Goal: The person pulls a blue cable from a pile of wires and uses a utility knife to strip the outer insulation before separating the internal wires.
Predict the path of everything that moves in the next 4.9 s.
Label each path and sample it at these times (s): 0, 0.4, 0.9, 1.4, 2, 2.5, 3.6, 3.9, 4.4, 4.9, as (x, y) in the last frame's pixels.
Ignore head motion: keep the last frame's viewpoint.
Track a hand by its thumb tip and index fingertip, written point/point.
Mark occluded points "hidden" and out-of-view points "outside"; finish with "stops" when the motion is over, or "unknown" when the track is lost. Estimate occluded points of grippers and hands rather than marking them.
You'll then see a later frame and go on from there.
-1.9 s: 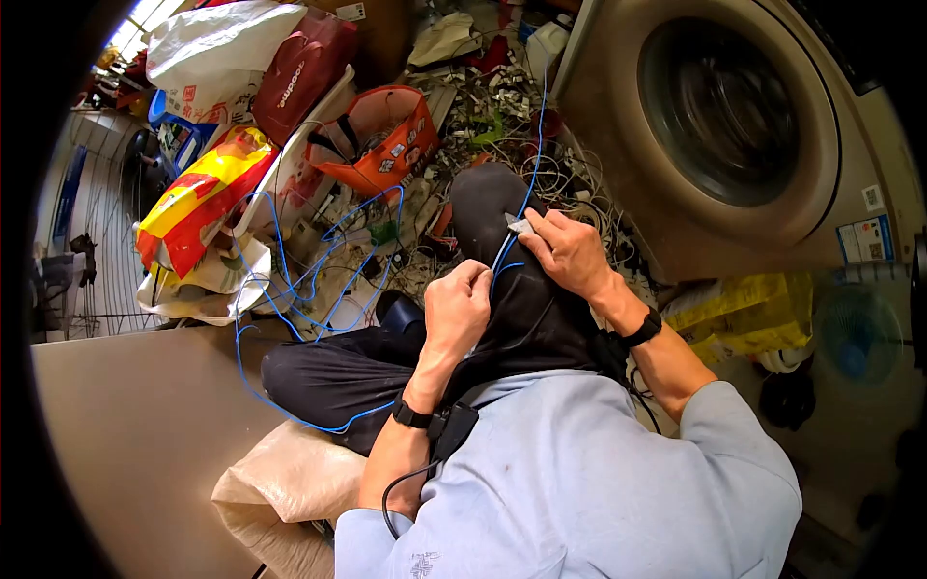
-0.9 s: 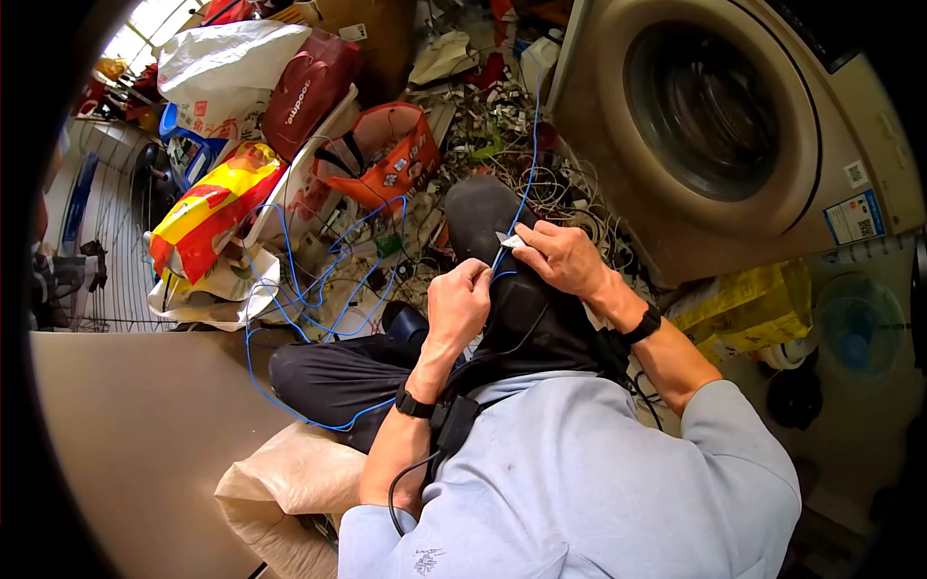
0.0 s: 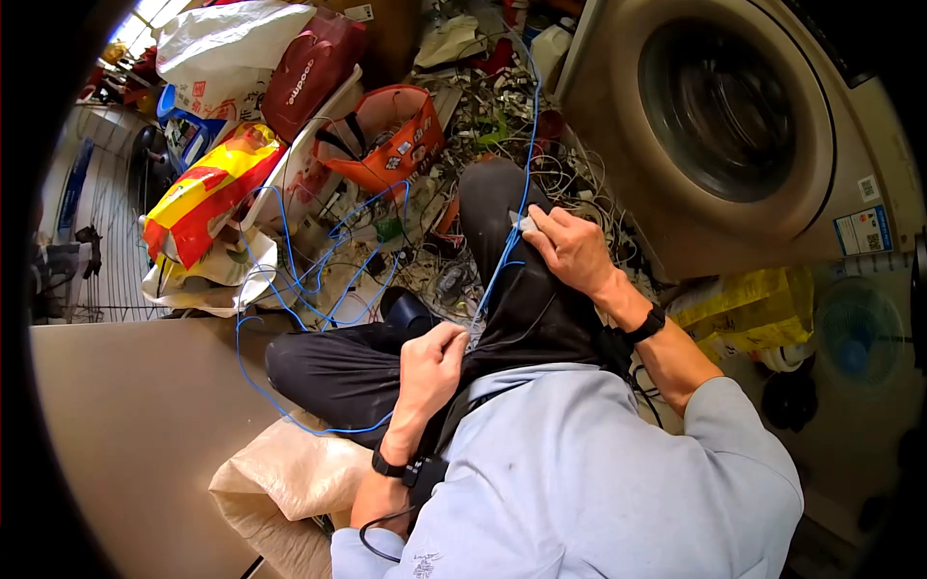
long blue cable: (484, 298) (477, 328) (512, 249) (508, 249) (494, 291) (505, 247) (501, 248) (502, 252) (492, 278) (507, 240)
utility knife blade: (523, 223) (525, 226) (525, 225) (521, 214) (533, 203) (518, 226) stops
left hand: (466, 332)/(464, 333) (444, 397)/(445, 395) (510, 256)/(516, 270) (504, 258)/(504, 263) (475, 334)/(475, 334) (498, 253)/(498, 254) (493, 254)/(492, 255) (494, 261)/(493, 260) (477, 307)/(476, 309) (506, 240)/(500, 244)
right hand: (530, 232)/(532, 207) (529, 231)/(535, 207) (528, 230)/(536, 210) (529, 223)/(535, 205) (535, 209)/(541, 187) (525, 234)/(526, 210) stops

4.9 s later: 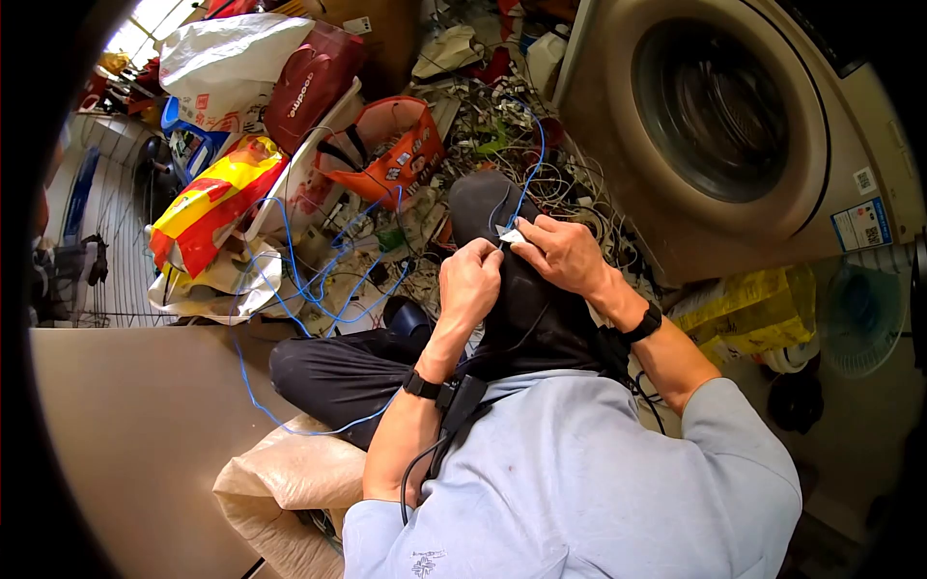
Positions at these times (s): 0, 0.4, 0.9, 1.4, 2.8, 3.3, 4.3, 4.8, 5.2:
long blue cable: (500, 248) (496, 259) (498, 274) (498, 246) (491, 223) (482, 246) (494, 226) (495, 237) (491, 250)
utility knife blade: (510, 234) (511, 232) (519, 224) (514, 227) (503, 205) (508, 204) (501, 214) stops
left hand: (499, 248)/(494, 251) (491, 267)/(489, 271) (487, 297)/(486, 298) (496, 250)/(493, 252) (486, 229)/(485, 234) (471, 262)/(471, 268) (492, 227)/(489, 232) (489, 244)/(487, 249) (484, 261)/(483, 266)
right hand: (517, 242)/(518, 220) (517, 237)/(519, 215) (522, 235)/(525, 211) (524, 230)/(525, 214) (511, 215)/(511, 191) (514, 211)/(517, 189) (511, 225)/(508, 198) stops

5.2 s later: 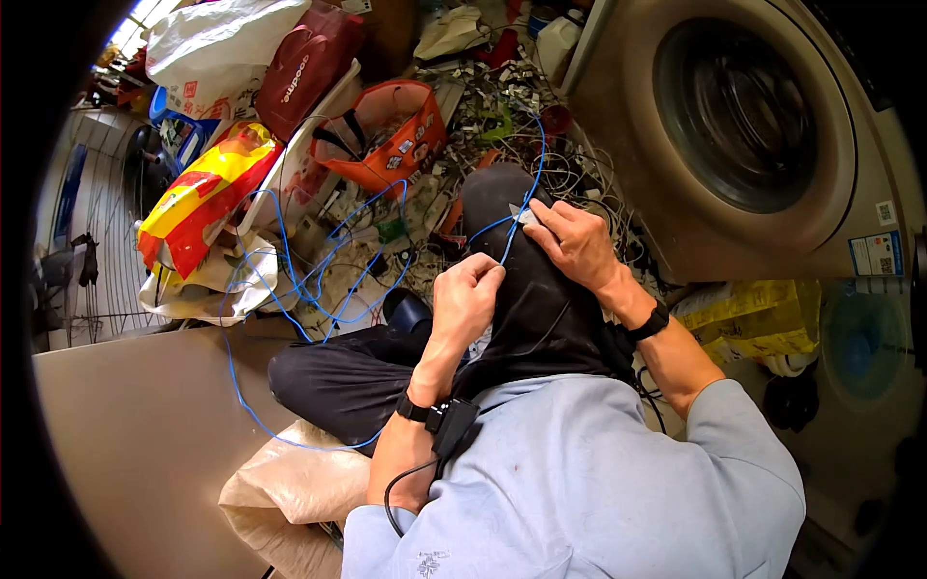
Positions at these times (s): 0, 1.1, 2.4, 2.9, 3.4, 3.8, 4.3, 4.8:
long blue cable: (505, 256) (498, 269) (508, 253) (504, 254) (501, 262) (504, 255) (491, 289) (493, 310)
utility knife blade: (523, 216) (520, 227) (517, 235) (522, 232) (526, 227) (520, 228) (535, 219) (537, 224)
left hand: (498, 269)/(497, 273) (491, 287)/(486, 288) (509, 258)/(513, 264) (495, 270)/(492, 273) (490, 277)/(488, 283) (496, 274)/(491, 277) (471, 332)/(467, 332) (473, 348)/(470, 337)
right hand: (530, 225)/(534, 200) (528, 235)/(533, 206) (524, 242)/(528, 224) (529, 239)/(533, 213) (532, 237)/(537, 219) (526, 236)/(530, 211) (539, 226)/(545, 214) (541, 232)/(549, 226)

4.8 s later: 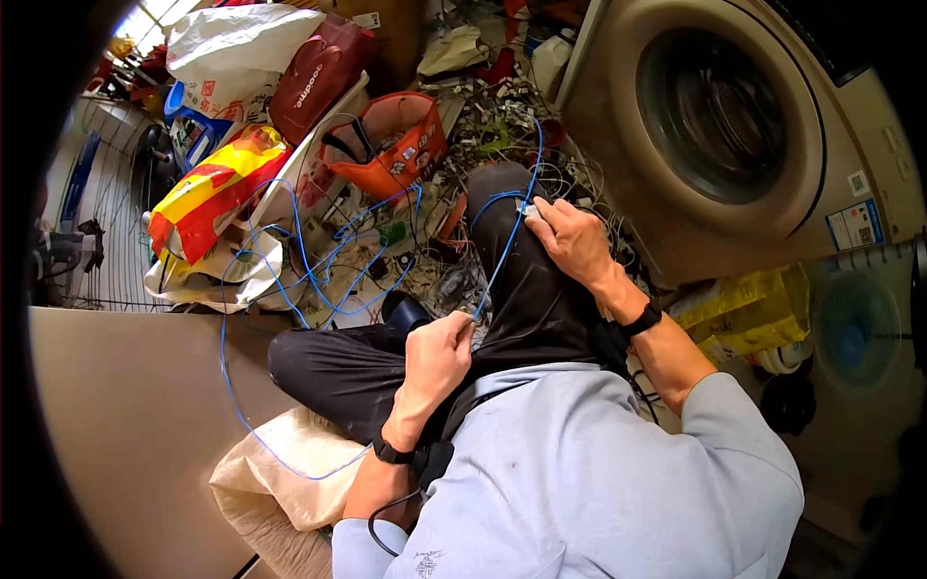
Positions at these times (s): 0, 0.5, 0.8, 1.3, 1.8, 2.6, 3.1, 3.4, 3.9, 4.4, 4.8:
long blue cable: (488, 288) (508, 239) (507, 234) (492, 269) (502, 233) (483, 262) (498, 248) (496, 250) (504, 228) (494, 250) (484, 290)
utility knife blade: (529, 210) (519, 219) (513, 219) (524, 216) (508, 226) (512, 211) (526, 206) (523, 209) (515, 212) (520, 210) (524, 217)
left hand: (469, 325)/(467, 315) (503, 246)/(504, 251) (503, 232)/(498, 238) (479, 298)/(478, 302) (501, 232)/(506, 249) (479, 281)/(488, 293) (491, 261)/(492, 270) (487, 260)/(487, 264) (501, 228)/(498, 232) (486, 262)/(484, 265) (465, 331)/(461, 333)
right hand: (532, 216)/(540, 212) (524, 224)/(528, 202) (519, 226)/(520, 204) (529, 221)/(533, 198) (514, 231)/(516, 212) (516, 217)/(520, 205) (531, 209)/(533, 188) (528, 217)/(530, 193) (521, 217)/(521, 201) (525, 216)/(528, 198) (527, 225)/(530, 200)

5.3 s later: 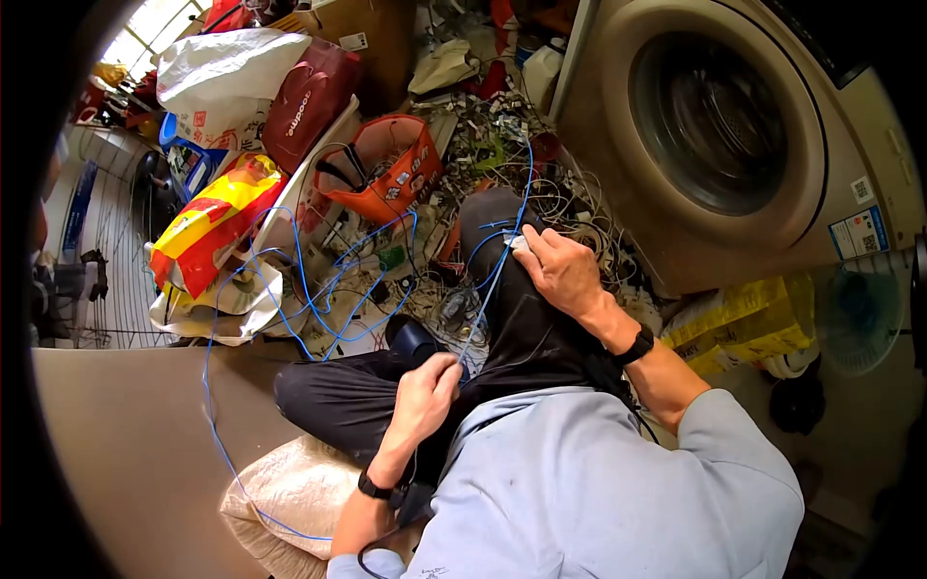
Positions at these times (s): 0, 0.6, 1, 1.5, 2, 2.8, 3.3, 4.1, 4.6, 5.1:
long blue cable: (477, 321) (505, 273) (486, 303) (498, 270) (486, 293) (493, 277) (484, 290) (489, 263) (477, 295) (486, 281)
utility knife blade: (517, 242) (515, 243) (521, 238) (507, 249) (519, 237) (504, 247) (506, 250) (498, 237) (502, 233) (498, 252)
left hand: (456, 363)/(459, 365) (500, 280)/(495, 283) (472, 329)/(469, 330) (489, 274)/(489, 277) (476, 306)/(478, 309) (488, 279)/(493, 291) (475, 303)/(480, 312) (484, 266)/(488, 280) (469, 309)/(475, 320) (481, 289)/(488, 300)
right hand: (519, 247)/(526, 223) (520, 249)/(525, 225) (525, 247)/(531, 224) (512, 257)/(515, 233) (523, 247)/(526, 225) (509, 255)/(512, 237) (515, 257)/(515, 236) (505, 245)/(515, 235) (508, 239)/(521, 232) (507, 257)/(520, 248)

